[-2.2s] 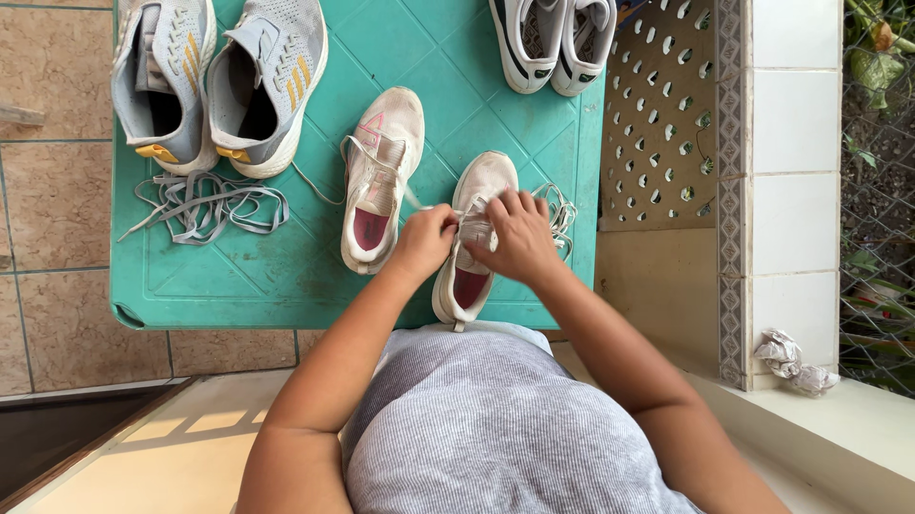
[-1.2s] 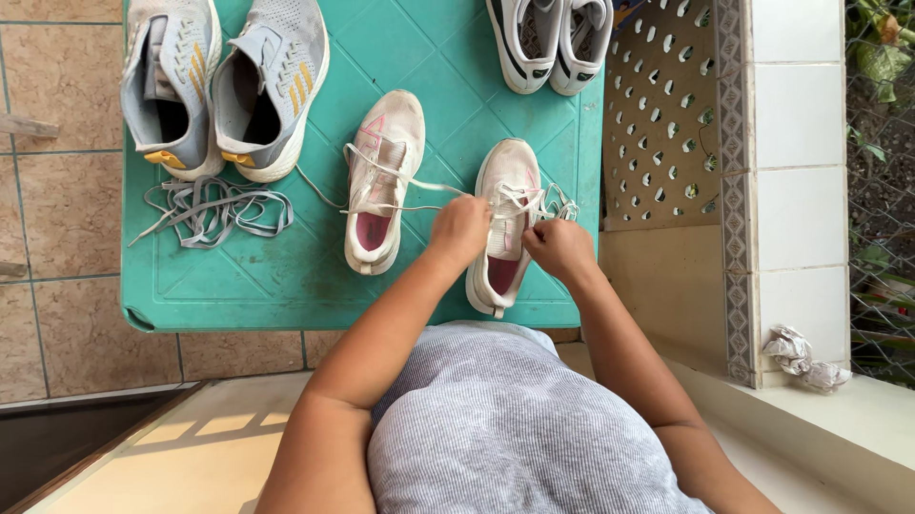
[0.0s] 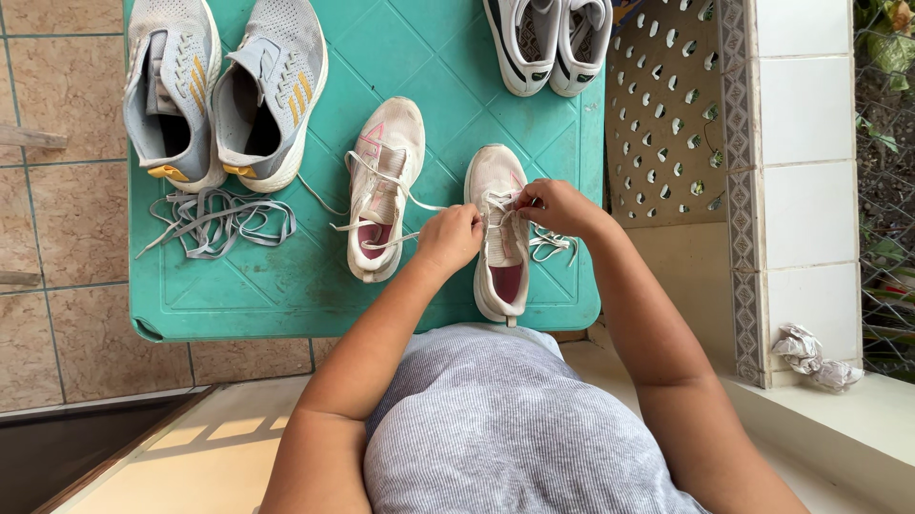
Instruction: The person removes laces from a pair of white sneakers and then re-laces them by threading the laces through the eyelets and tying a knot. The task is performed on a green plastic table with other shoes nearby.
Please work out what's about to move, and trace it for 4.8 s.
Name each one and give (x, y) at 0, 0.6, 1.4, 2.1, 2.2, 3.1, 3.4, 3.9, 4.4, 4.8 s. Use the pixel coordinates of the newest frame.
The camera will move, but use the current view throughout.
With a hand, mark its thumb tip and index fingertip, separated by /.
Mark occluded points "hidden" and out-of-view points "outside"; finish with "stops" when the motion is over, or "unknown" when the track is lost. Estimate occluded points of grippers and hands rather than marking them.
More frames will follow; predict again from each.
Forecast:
white and pink sneaker: (497, 231) (499, 227) (499, 226) (503, 232) (503, 234) (507, 259) (507, 259) (507, 259) (502, 232) (499, 232)
white shoelace: (493, 204) (492, 210) (489, 210) (491, 210) (493, 215) (486, 241) (470, 238) (501, 219) (512, 211) (512, 214)
left hand: (479, 226)/(474, 223) (479, 225)/(472, 226) (472, 216)/(461, 208) (476, 193)/(480, 205) (483, 197)/(492, 208) (471, 267)/(478, 276) (418, 290)/(433, 295) (495, 215)/(506, 204) (511, 224)/(508, 224) (511, 225)/(508, 227)
right hand: (523, 215)/(522, 208) (530, 225)/(528, 224) (530, 229)/(539, 229) (531, 235)/(538, 233) (528, 235)/(535, 232) (502, 219)/(498, 221) (476, 196)/(475, 192) (519, 213)/(534, 208) (530, 230)/(531, 224) (530, 233)/(527, 229)

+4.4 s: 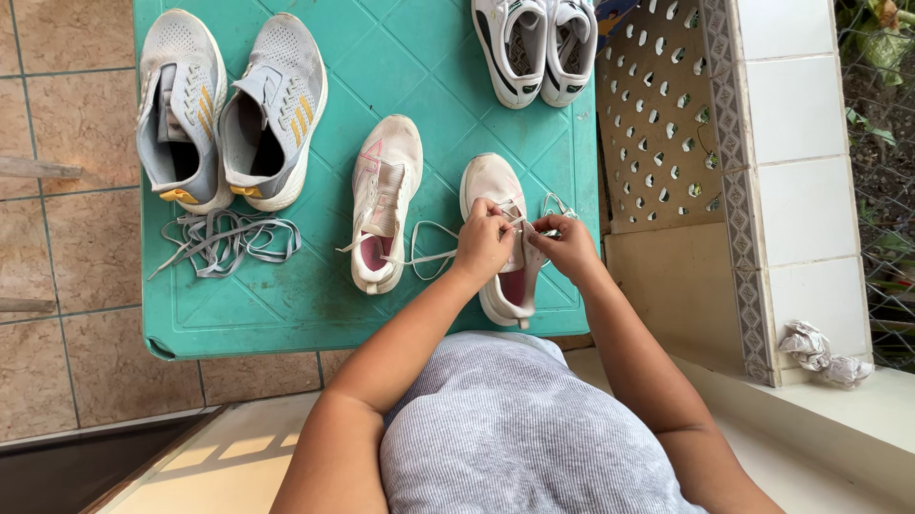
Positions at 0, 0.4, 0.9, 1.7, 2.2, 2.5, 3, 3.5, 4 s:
white and pink sneaker: (499, 238) (496, 239) (491, 242) (505, 241) (531, 229) (549, 225) (546, 223) (541, 236) (538, 238)
white shoelace: (512, 218) (512, 221) (509, 218) (516, 238) (525, 257) (521, 255) (519, 256) (523, 239) (519, 239)
left hand: (512, 232)/(508, 231) (512, 232)/(509, 234) (515, 235)/(511, 237) (487, 234)/(496, 214) (486, 238)/(501, 217) (495, 240)/(510, 211) (488, 240)/(509, 208) (499, 235)/(506, 221) (502, 228)/(505, 225)
right hand: (530, 237)/(531, 231) (530, 240)/(528, 235) (534, 233)/(525, 232) (545, 256)/(542, 258) (608, 311)/(603, 303) (621, 303)/(622, 295) (584, 307)/(587, 305) (534, 256)/(533, 255) (538, 260)/(535, 258)

